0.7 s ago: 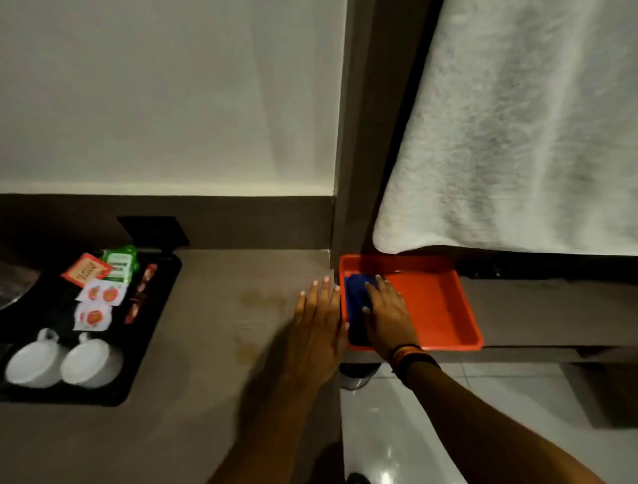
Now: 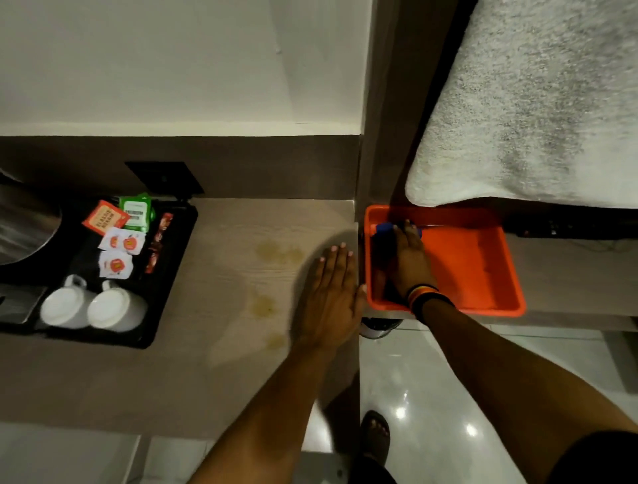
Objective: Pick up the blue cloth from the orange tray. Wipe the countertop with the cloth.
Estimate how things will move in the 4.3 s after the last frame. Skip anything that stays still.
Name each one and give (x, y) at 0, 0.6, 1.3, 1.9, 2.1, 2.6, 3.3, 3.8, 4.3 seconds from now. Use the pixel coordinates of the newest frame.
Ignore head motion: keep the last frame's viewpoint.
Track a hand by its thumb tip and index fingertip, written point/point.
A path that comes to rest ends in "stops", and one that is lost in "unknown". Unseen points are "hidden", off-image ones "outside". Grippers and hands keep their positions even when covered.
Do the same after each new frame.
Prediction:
blue cloth: (393, 254) (288, 350) (292, 327) (315, 276) (276, 287) (255, 302) (301, 352) (290, 374) (295, 377)
left hand: (362, 283)/(348, 251) (211, 352)/(204, 318) (190, 324)/(185, 295) (192, 315)/(188, 285) stops
right hand: (394, 259)/(399, 227) (279, 361)/(304, 326) (273, 316)/(279, 286) (297, 254)/(307, 238) (253, 271)/(260, 250) (231, 299)/(224, 277) (283, 342)/(272, 316) (274, 366)/(259, 341) (288, 367)/(266, 333)

